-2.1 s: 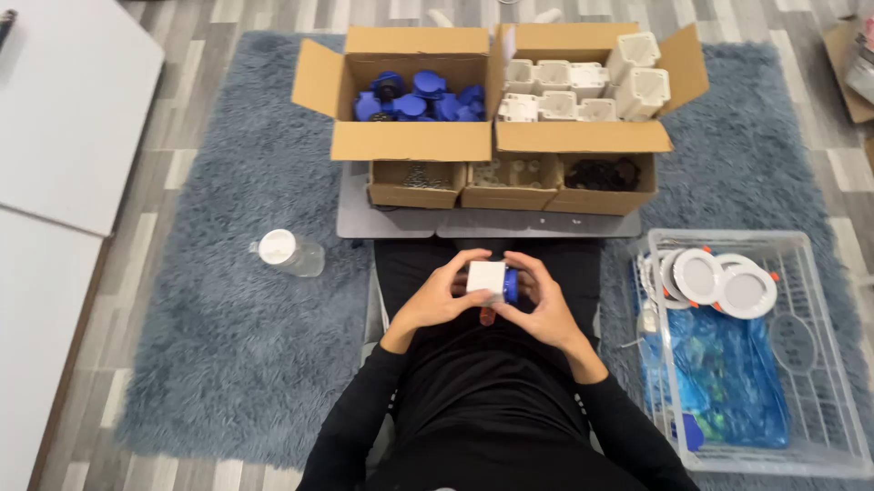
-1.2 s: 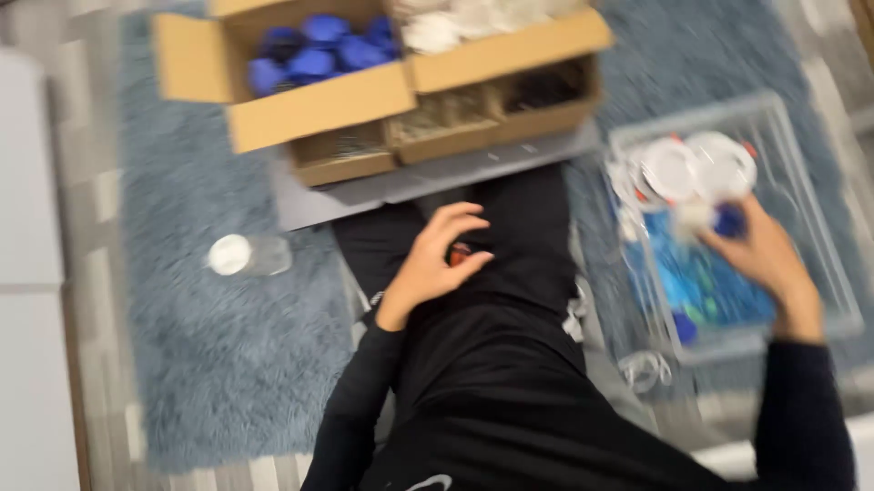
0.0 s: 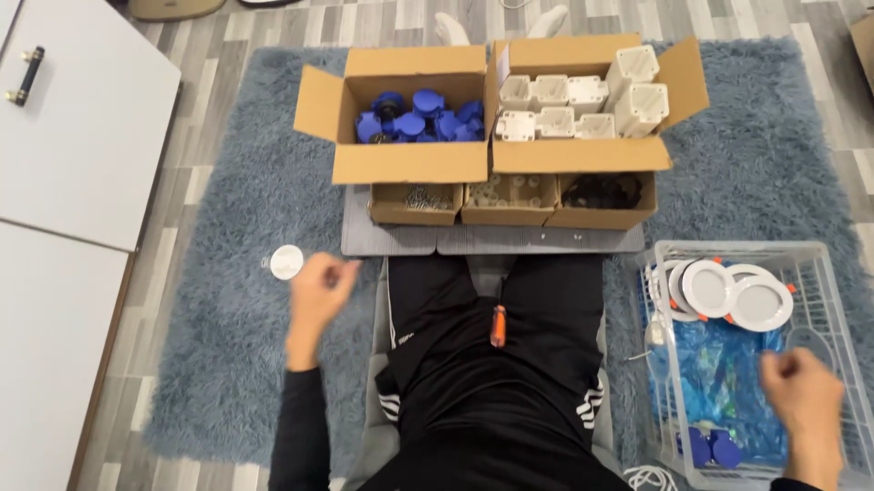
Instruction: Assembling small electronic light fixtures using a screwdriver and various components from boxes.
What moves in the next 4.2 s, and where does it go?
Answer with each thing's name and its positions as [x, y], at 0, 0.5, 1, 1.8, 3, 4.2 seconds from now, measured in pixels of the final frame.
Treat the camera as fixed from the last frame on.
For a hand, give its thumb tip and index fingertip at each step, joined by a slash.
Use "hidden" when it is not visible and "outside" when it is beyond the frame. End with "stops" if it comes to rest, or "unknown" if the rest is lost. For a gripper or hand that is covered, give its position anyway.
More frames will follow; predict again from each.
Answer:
blue flip-lid socket insert: hidden hidden hidden hidden [435, 211] [478, 239]
left hand: [354, 266]/[340, 277] [188, 319]/[193, 331] [226, 232]/[229, 243] [443, 111]/[438, 81] [455, 209]/[431, 192] [466, 246]/[490, 236]

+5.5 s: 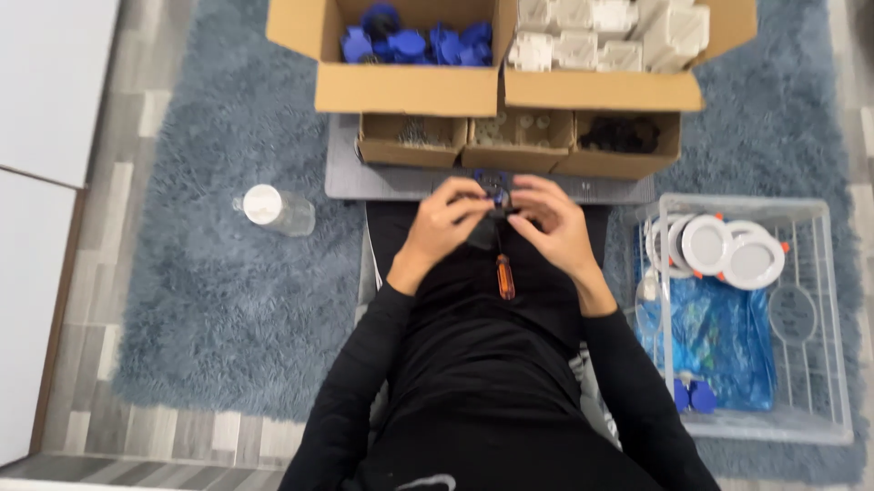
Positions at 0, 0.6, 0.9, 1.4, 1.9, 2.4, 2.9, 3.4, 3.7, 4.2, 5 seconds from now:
black rubber gasket: [500, 198] [492, 182] [492, 188] [492, 191] [493, 192] [493, 191] [489, 197] [493, 189] [492, 187] [493, 200] [503, 207]
left hand: [486, 204]/[490, 205] [479, 189]/[483, 189] [478, 191]/[483, 192] [481, 195]/[484, 196] [483, 200]/[481, 202] [482, 203]/[480, 205] [496, 222]/[481, 188] [500, 216]/[476, 171] [500, 214]/[476, 170] [499, 222]/[481, 179] [487, 217]/[491, 180]
right hand: [510, 214]/[512, 192] [506, 191]/[504, 188] [506, 192]/[503, 191] [503, 194]/[501, 194] [504, 197]/[504, 198] [506, 200]/[504, 201] [506, 203]/[504, 202] [504, 201]/[502, 198] [503, 199]/[503, 198] [515, 191]/[511, 178] [521, 191]/[518, 182]

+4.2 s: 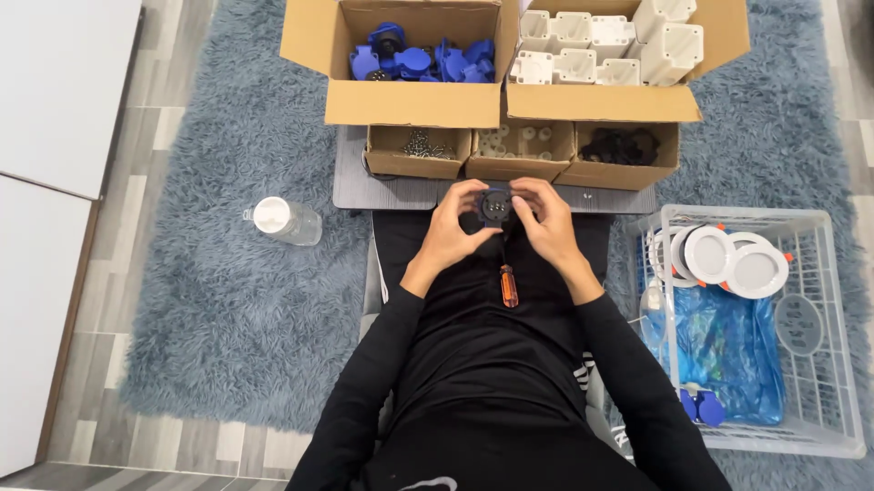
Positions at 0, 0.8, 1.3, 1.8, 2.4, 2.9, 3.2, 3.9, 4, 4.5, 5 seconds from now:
blue flip-lid socket insert: [494, 207] [503, 211] [501, 213] [491, 213] [473, 202] [459, 196] [468, 209] [503, 234] [503, 234] [502, 233] [490, 239]
black rubber gasket: [494, 209] [504, 215] [504, 215] [495, 214] [479, 202] [464, 193] hidden hidden hidden hidden hidden
white plastic socket housing: [673, 52] [673, 52] [673, 52] [673, 52] [706, 39] [574, 161] [513, 212] [500, 242] [500, 242] [497, 242] [490, 219]
left hand: [501, 230]/[483, 188] [489, 225]/[493, 189] [501, 241]/[500, 189] [496, 249]/[490, 184] [487, 235]/[472, 168] [478, 219]/[460, 164] [487, 234]/[473, 176] [505, 259]/[503, 212] [506, 259]/[503, 211] [506, 260]/[502, 209] [502, 236]/[496, 198]
right hand: [516, 200]/[512, 188] [522, 199]/[518, 191] [524, 199]/[519, 190] [660, 67]/[697, 39] [693, 66]/[706, 56] [564, 183]/[598, 152] [503, 242]/[534, 188] [497, 255]/[517, 209] [499, 254]/[519, 209] [499, 253]/[519, 210] [489, 255]/[505, 214]

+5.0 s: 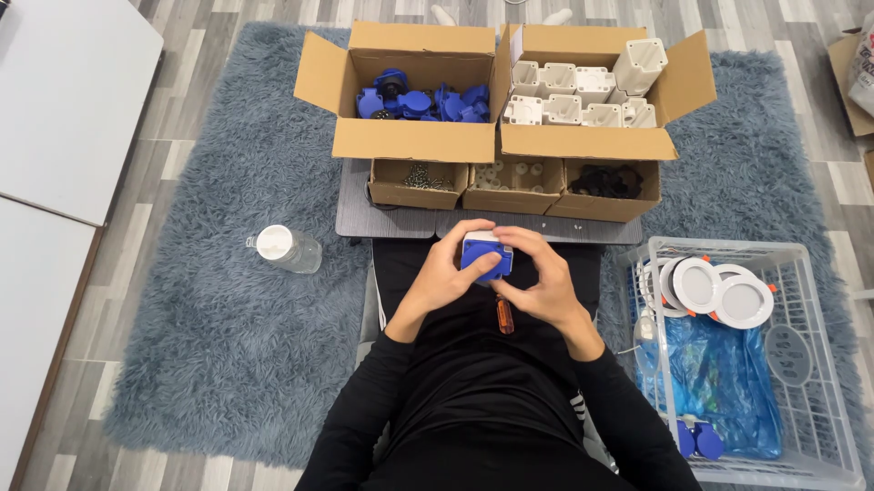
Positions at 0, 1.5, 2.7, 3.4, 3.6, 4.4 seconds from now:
blue flip-lid socket insert: [485, 261] [469, 256] [459, 247] [461, 248] [461, 248] [474, 256]
white plastic socket housing: [485, 241] [472, 237] [464, 229] [465, 230] [465, 231] [472, 234]
left hand: [496, 258]/[490, 223] [484, 253]/[479, 223] [472, 240]/[469, 215] [475, 243]/[472, 217] [475, 242]/[472, 217] [497, 256]/[480, 218]
right hand: [484, 276]/[499, 236] [487, 171]/[504, 180] [496, 248]/[504, 237] [500, 249]/[497, 234] [501, 248]/[498, 235] [503, 241]/[501, 229]

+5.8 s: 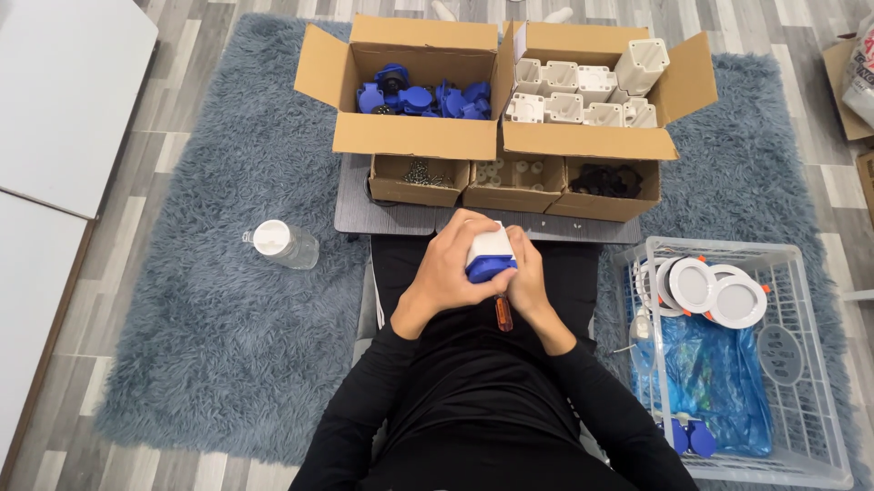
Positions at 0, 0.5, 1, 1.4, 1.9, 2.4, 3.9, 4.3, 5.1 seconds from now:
blue flip-lid socket insert: [490, 267] [484, 260] [469, 238] [468, 227] [480, 219] stops
white plastic socket housing: [489, 245] [486, 240] [469, 221] [474, 231] stops
orange-handled screwdriver: [503, 311] [503, 311] [503, 311] [501, 311] [532, 271] [568, 196] [508, 173] [530, 169] [545, 165]
left hand: [513, 273]/[498, 228] [509, 266]/[495, 223] [485, 233]/[474, 210] [493, 251]/[473, 209] [495, 241]/[481, 202] [496, 239]/[478, 202] [431, 176]/[430, 156] [434, 178]/[434, 166] [428, 170]/[434, 166]
right hand: [520, 236]/[494, 251] [517, 244]/[501, 240] [504, 265]/[489, 267] [510, 330]/[494, 326] [532, 276]/[539, 255] [564, 199]/[615, 171] [501, 175]/[522, 154] [537, 170]/[568, 150] [553, 165]/[586, 145]

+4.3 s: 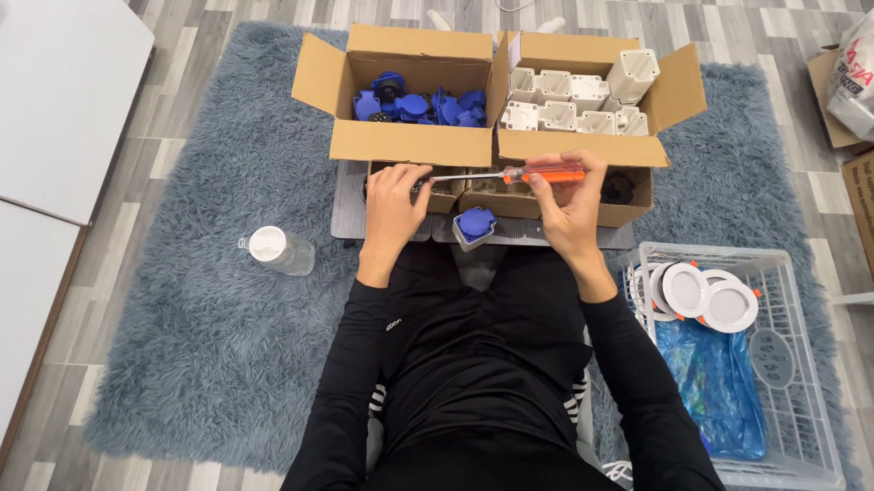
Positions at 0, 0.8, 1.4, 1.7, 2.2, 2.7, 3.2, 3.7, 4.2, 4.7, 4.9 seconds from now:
orange-handled screwdriver: [527, 175] [541, 171] [555, 173] [558, 174] [583, 164] [564, 170] [549, 166] [530, 169] stops
small metal screw: hidden [429, 170] [423, 174] [430, 183] [495, 210] [498, 221] hidden hidden hidden hidden hidden
left hand: [430, 183]/[431, 171] [425, 175]/[431, 171] [418, 177]/[415, 171] [427, 185]/[423, 181] [485, 250]/[479, 208] [481, 251]/[492, 218] [483, 250]/[483, 208] stops
right hand: [533, 175]/[563, 156] [549, 170]/[581, 152] [572, 170]/[605, 156] [568, 175]/[607, 157] [585, 159]/[634, 111] [563, 170]/[593, 117] [550, 167]/[576, 116] [540, 181]/[540, 121] [507, 165]/[526, 115] [517, 178]/[521, 117] [507, 167]/[526, 110]

